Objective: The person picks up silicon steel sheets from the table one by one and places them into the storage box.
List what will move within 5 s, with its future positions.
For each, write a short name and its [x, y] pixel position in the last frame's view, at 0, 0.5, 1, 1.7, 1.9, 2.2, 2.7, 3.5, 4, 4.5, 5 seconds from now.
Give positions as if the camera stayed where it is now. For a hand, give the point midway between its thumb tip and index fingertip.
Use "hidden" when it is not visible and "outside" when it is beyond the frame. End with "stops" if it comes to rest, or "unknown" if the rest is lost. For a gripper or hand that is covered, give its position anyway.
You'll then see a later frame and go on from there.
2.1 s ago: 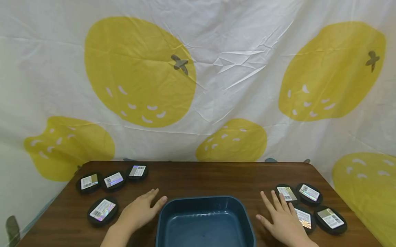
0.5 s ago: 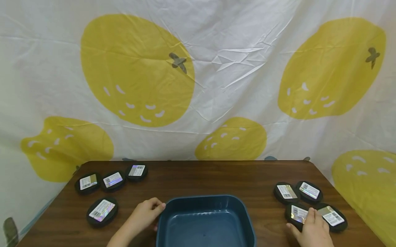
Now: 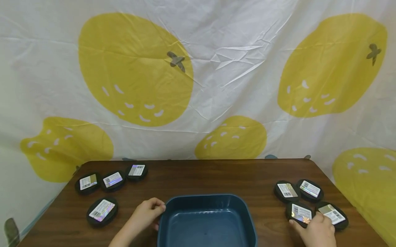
black round disc with label: [301, 213] [301, 213] [301, 213] [301, 214] [300, 214] [299, 214] [297, 213] [291, 209] [286, 206] [278, 200] [269, 201]
right hand: [295, 214] [294, 214] [292, 212] [291, 210] [291, 210] [291, 209] [289, 207] [282, 203] [278, 201] [272, 195] [262, 198]

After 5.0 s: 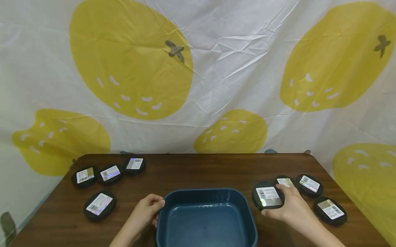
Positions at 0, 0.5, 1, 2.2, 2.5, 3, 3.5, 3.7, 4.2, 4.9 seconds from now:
black round disc with label: [269, 197] [259, 197] [248, 199] [227, 216] [225, 218] [223, 221] [222, 223] stops
right hand: [262, 193] [253, 194] [243, 196] [225, 212] [223, 214] [221, 218] stops

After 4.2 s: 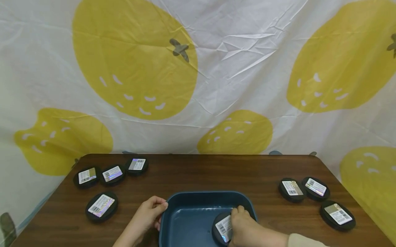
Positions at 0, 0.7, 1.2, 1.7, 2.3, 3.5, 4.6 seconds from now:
right hand: [226, 225] [226, 224] [223, 219] [221, 209] unknown

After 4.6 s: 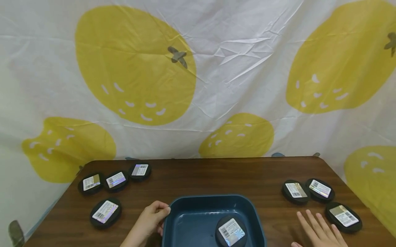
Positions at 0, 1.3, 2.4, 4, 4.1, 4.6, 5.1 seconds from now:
right hand: [282, 216] [324, 206] [335, 207] unknown

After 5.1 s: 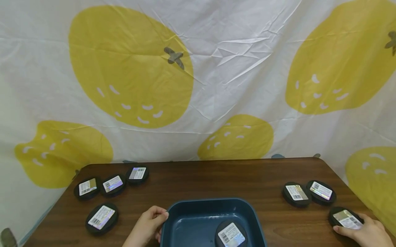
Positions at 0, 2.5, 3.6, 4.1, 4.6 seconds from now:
black round disc with label: [346, 221] [326, 219] [305, 218] [293, 217] [278, 215]
right hand: [334, 216] [314, 210] [293, 208] [283, 207] [268, 208]

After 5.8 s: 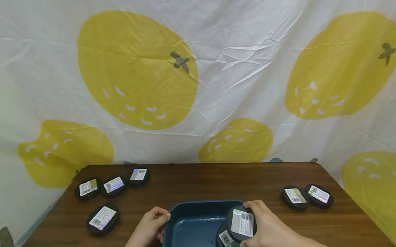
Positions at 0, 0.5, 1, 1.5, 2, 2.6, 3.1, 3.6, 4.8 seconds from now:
black round disc with label: [242, 224] [236, 228] [233, 232] stops
right hand: [235, 218] [229, 220] [226, 224] [225, 226] [224, 227] [224, 227] [225, 227] [225, 224] [242, 214]

